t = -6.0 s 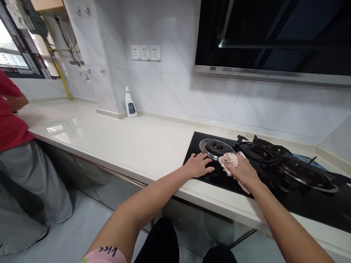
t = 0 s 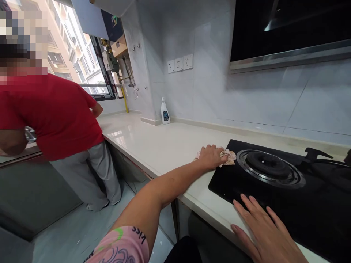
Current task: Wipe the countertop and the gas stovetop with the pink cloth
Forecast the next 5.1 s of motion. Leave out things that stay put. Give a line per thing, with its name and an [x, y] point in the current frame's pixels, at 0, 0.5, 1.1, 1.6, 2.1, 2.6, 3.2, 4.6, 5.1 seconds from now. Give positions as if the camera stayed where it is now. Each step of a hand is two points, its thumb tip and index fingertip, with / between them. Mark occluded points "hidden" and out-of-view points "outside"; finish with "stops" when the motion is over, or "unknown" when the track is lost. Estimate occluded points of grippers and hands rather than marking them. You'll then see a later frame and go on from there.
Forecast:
pink cloth: [225, 157] [217, 148] [182, 159] [204, 179] [210, 161] [179, 151] [179, 164] [140, 238] [119, 259]
left hand: [227, 158]/[222, 151] [219, 149]/[216, 143] [185, 162]/[184, 153] [210, 186]/[207, 174] [215, 161]/[210, 156] [182, 151]/[180, 146] [184, 168]/[181, 160] [128, 219]/[150, 207] [110, 238]/[114, 245]
right hand: [236, 233]/[231, 203] [233, 229]/[231, 202] [250, 235]/[232, 219] [244, 232]/[231, 216] [245, 236]/[231, 219] [235, 230]/[233, 202] [235, 230]/[230, 204] [137, 244]/[149, 216] [134, 227]/[140, 231]

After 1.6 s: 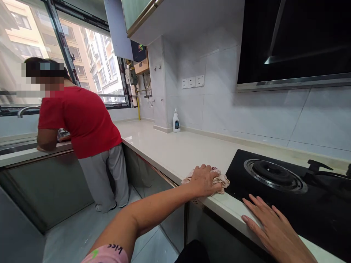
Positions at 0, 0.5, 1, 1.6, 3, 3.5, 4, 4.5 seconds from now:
pink cloth: [216, 180] [221, 166] [192, 155] [194, 166] [166, 220] [148, 236] [143, 225] [134, 229]
left hand: [222, 186]/[219, 176] [226, 166]/[221, 161] [195, 155]/[193, 151] [198, 170]/[195, 163] [159, 201]/[172, 197] [140, 219]/[142, 228] [118, 214]/[121, 222] [109, 208]/[115, 219]
right hand: [254, 227]/[241, 214] [255, 231]/[241, 216] [245, 222]/[243, 200] [246, 222]/[240, 202] [164, 224]/[171, 205] [162, 211]/[164, 216] [169, 201]/[171, 209] [164, 192]/[152, 198]

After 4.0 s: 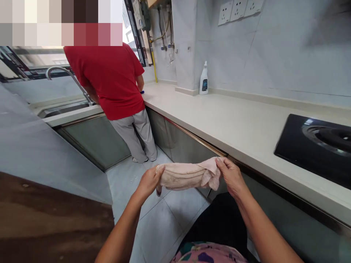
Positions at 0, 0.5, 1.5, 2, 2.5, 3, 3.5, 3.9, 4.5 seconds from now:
pink cloth: [189, 175] [179, 177] [179, 189] [178, 196] [180, 182] [182, 193] [179, 168] [211, 147] [231, 126]
left hand: [164, 166]/[166, 171] [154, 161]/[159, 169] [162, 177]/[159, 178] [158, 176]/[155, 174] [159, 183]/[161, 179] [155, 176]/[156, 171] [148, 157]/[149, 157] [170, 91]/[169, 94] [212, 80]/[211, 78]
right hand: [215, 158]/[213, 165] [208, 150]/[191, 155] unknown

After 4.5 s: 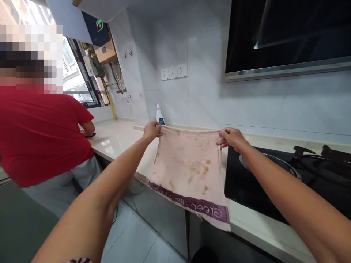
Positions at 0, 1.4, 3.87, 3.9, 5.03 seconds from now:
pink cloth: [189, 172] [192, 182] [220, 148] [220, 147] [207, 160]
left hand: [163, 128]/[161, 127] [157, 175]/[148, 175] [227, 144]/[223, 140] [226, 143]/[221, 139] [218, 160]/[216, 153]
right hand: [216, 130]/[217, 133] [264, 212]/[258, 206] unknown

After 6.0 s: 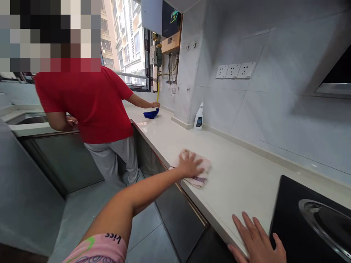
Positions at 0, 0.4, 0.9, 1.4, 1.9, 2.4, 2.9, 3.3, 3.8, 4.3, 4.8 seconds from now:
pink cloth: [195, 169] [224, 204] [168, 153] [213, 206] [246, 253] [234, 228] [287, 261] [273, 194] [252, 187] [233, 181] [215, 175]
left hand: [206, 170]/[203, 161] [236, 212]/[235, 194] [175, 150]/[171, 146] [225, 213]/[221, 191] [248, 222]/[250, 208] [198, 170]/[198, 165] [201, 169]/[199, 162] [203, 170]/[203, 165] [204, 171]/[203, 164] [206, 170]/[204, 165] [200, 159]/[201, 155]
right hand: [233, 243]/[231, 218] [238, 247]/[236, 226] [236, 246]/[235, 220] [243, 239]/[256, 213] [263, 245]/[257, 219] [234, 238]/[224, 222] [266, 242]/[267, 216] [261, 186]/[264, 177] unknown

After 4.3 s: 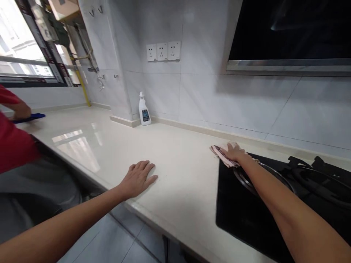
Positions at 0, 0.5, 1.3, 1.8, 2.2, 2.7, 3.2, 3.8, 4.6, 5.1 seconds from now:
pink cloth: [184, 174] [165, 177] outside [309, 239] [220, 219] outside [247, 257] [201, 230] outside outside
left hand: [155, 175]/[154, 168] [146, 165]/[149, 158] [154, 172]/[152, 165] [155, 172]/[152, 165] [154, 171]/[151, 164] [153, 171]/[151, 163] [153, 170]/[151, 163] [196, 201]/[197, 191] [195, 205]/[190, 190] [198, 206]/[193, 191]

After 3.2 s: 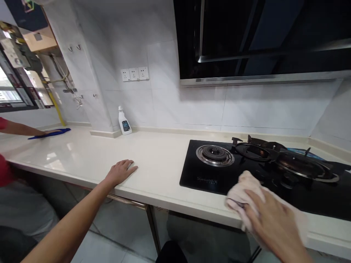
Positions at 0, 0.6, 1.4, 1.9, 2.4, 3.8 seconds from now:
pink cloth: [197, 198] [171, 193] [215, 204] [244, 211] [185, 204] [280, 220]
left hand: [135, 168]/[134, 164] [166, 175]/[169, 172] [168, 181]/[165, 174] [169, 179]/[166, 174] [165, 176]/[167, 178] [164, 175]/[163, 172]

